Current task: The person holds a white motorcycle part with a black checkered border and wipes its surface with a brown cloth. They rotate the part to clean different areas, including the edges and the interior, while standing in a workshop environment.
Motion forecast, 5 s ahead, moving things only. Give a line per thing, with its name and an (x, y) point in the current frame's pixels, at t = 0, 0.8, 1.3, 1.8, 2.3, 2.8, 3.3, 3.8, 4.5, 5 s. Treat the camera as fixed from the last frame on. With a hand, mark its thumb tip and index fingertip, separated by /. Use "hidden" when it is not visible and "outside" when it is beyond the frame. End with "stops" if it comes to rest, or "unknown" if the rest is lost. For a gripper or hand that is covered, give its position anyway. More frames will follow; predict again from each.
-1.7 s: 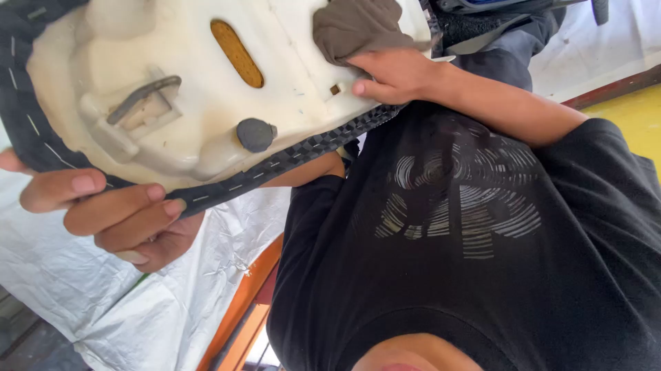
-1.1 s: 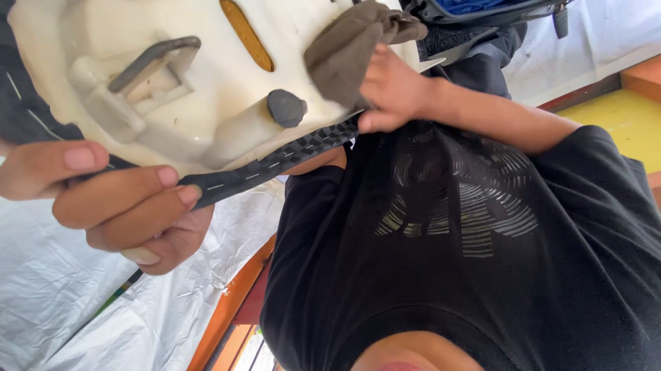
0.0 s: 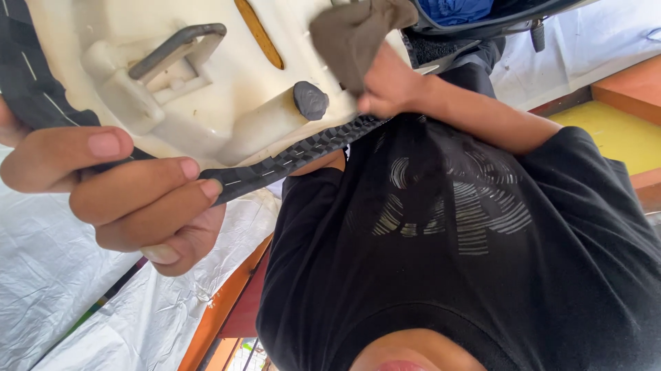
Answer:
white motorcycle seat with black checkered border: (212, 70) (207, 72) (210, 73) (204, 95) (194, 139) (184, 164) (178, 158) (210, 108) (234, 77) (241, 70)
brown cloth: (353, 39) (350, 17) (344, 28) (351, 47) (350, 58) (343, 59) (340, 58) (349, 82) (357, 74) (366, 69)
left hand: (166, 217)/(213, 173) (167, 225)/(213, 180) (171, 221)/(208, 184) (171, 219)/(212, 168) (175, 226)/(207, 192) (191, 232)/(209, 194) (178, 242)/(208, 192) (169, 225)/(206, 176) (180, 191)/(210, 152) (185, 199)/(218, 157)
right hand: (368, 95)/(355, 67) (360, 64)/(331, 27) (373, 105)/(324, 44) (361, 122)/(329, 75) (373, 157)/(340, 114) (358, 168)/(317, 120) (348, 160)/(316, 108) (329, 168)/(313, 70) (333, 168)/(297, 113) (336, 153)/(306, 84)

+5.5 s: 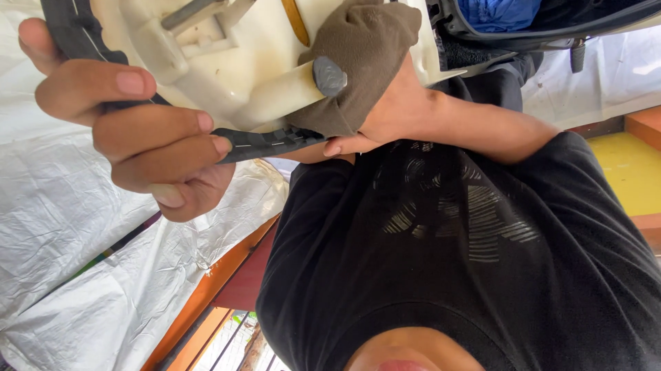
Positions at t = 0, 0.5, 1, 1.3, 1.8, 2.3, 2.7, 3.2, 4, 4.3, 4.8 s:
white motorcycle seat with black checkered border: (253, 49) (254, 27) (257, 25) (270, 39) (264, 46) (258, 44) (267, 36) (282, 35) (272, 42) (267, 36) (271, 35)
brown cloth: (364, 60) (345, 53) (368, 45) (361, 38) (355, 17) (357, 5) (366, 6) (363, 9) (378, 6) (382, 4) (378, 10)
left hand: (187, 151)/(223, 124) (183, 160)/(226, 122) (205, 165)/(210, 154) (202, 177)/(222, 161) (152, 166)/(203, 152) (170, 174)/(183, 163) (155, 166)/(205, 151) (202, 169)/(225, 156) (181, 181)/(214, 155) (162, 167)/(212, 141) (197, 157)/(226, 145)
right hand: (328, 150)/(309, 78) (349, 138)/(310, 104) (381, 117)/(356, 90) (375, 104)/(344, 75) (360, 72)/(338, 38) (358, 68)/(333, 30) (371, 64)/(367, 33) (369, 83)/(341, 38) (380, 66)/(352, 19) (378, 61)/(357, 23) (380, 65)/(363, 31)

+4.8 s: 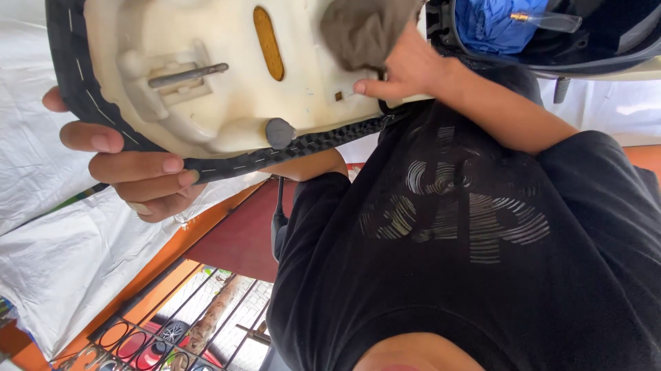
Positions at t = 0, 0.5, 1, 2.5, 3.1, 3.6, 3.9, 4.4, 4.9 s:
white motorcycle seat with black checkered border: (246, 64) (241, 57) (244, 59) (250, 60) (244, 66) (247, 62) (247, 51) (304, 45) (329, 57)
brown cloth: (366, 29) (353, 28) (365, 28) (376, 30) (387, 31) (384, 36) (395, 31) (414, 15) (415, 55)
left hand: (167, 183)/(197, 170) (157, 183)/(199, 165) (177, 185)/(201, 168) (192, 206)/(221, 171) (185, 201)/(211, 168) (179, 202)/(210, 169) (197, 214)/(243, 187) (193, 226)/(238, 177) (146, 206)/(191, 150)
right hand: (361, 85)/(349, 46) (348, 97)/(330, 48) (356, 85)/(341, 44) (369, 93)/(354, 49) (373, 91)/(359, 52) (375, 93)/(362, 51) (380, 90)/(372, 50) (391, 95)/(378, 22) (388, 143)/(367, 67)

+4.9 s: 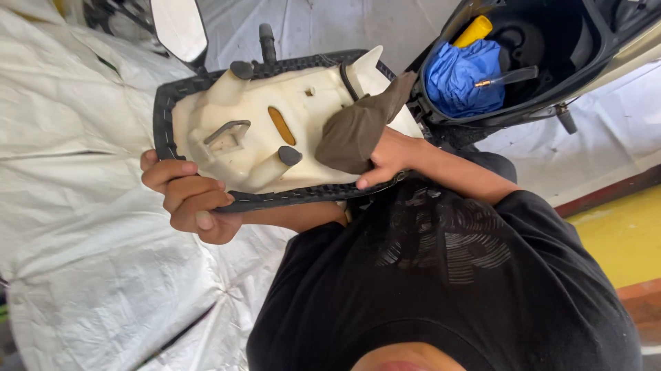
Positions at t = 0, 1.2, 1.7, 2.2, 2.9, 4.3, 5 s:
white motorcycle seat with black checkered border: (284, 132) (330, 146) (332, 149) (332, 146) (325, 144) stops
brown cloth: (357, 131) (386, 125) (389, 120) (386, 131) (384, 121) (387, 122) (375, 142)
left hand: (198, 218)/(224, 197) (206, 232)/(239, 210) (210, 237)/(241, 215) (208, 237)/(241, 213) (205, 235)/(236, 212) (203, 232)/(219, 192) (183, 205)/(197, 170)
right hand: (362, 188)/(333, 148) (380, 163)/(358, 148) (372, 138)/(360, 123) (366, 164)/(358, 129) (365, 150)/(356, 128) (364, 158)/(353, 146) (359, 181)/(342, 156)

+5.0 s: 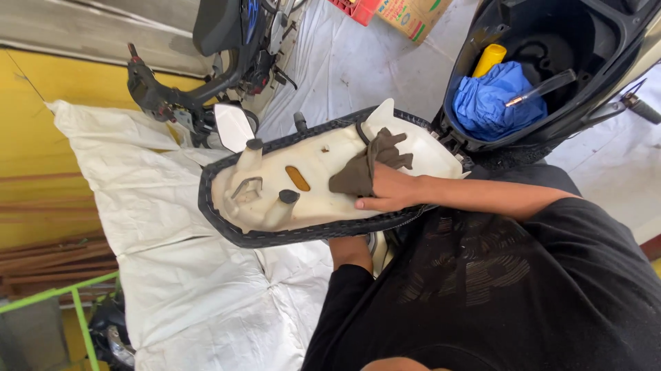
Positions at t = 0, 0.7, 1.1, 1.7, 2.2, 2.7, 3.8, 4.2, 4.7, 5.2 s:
white motorcycle seat with black checkered border: (320, 175) (308, 175) (308, 175) (309, 180) (310, 179) (307, 179) (303, 184) (303, 185) stops
brown cloth: (367, 168) (356, 159) (357, 159) (359, 162) (368, 156) (364, 161) (363, 160) (366, 163) (363, 167) (364, 170)
left hand: (214, 245)/(220, 216) (222, 293)/(218, 266) (217, 290)/(212, 263) (209, 287)/(205, 258) (206, 290)/(202, 260) (207, 289)/(204, 259) (210, 263)/(210, 232) (210, 258)/(209, 225) (211, 249)/(211, 216) (212, 248)/(212, 215)
right hand: (359, 204)/(342, 186) (358, 180)/(339, 165) (358, 182)/(341, 161) (357, 195)/(340, 182) (360, 176)/(348, 166) (358, 190)/(348, 172) (358, 189)/(344, 168) (359, 189)/(351, 178) (358, 199)/(344, 183) (358, 207)/(343, 186)

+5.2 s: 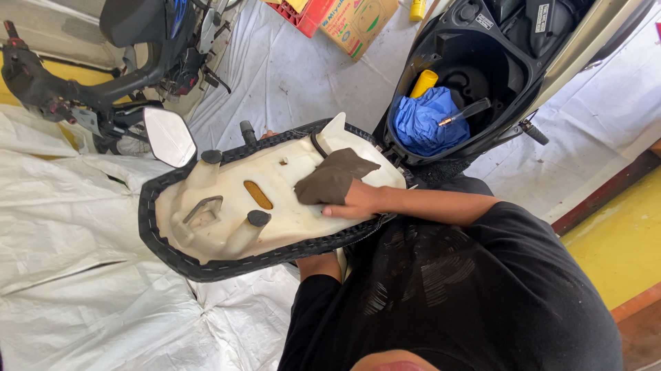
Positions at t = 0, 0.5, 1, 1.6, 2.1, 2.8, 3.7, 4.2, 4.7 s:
white motorcycle seat with black checkered border: (268, 198) (262, 194) (271, 202) (265, 206) (267, 202) (264, 183) (269, 190) (248, 179) (247, 191)
brown cloth: (333, 177) (329, 165) (335, 176) (327, 186) (327, 168) (327, 160) (328, 163) (321, 145) (324, 176)
left hand: (161, 265)/(161, 227) (163, 298)/(159, 260) (150, 310)/(139, 273) (147, 308)/(134, 271) (147, 310)/(135, 273) (155, 324)/(140, 286) (158, 312)/(144, 274) (118, 242)/(102, 195) (118, 258)/(92, 206)
right hand: (327, 215)/(310, 193) (322, 198)/(313, 188) (332, 202)/(323, 187) (334, 223)/(316, 200) (326, 192)/(316, 178) (341, 182)/(323, 163) (328, 188)/(312, 165) (334, 165)/(315, 148) (332, 208)/(306, 195)

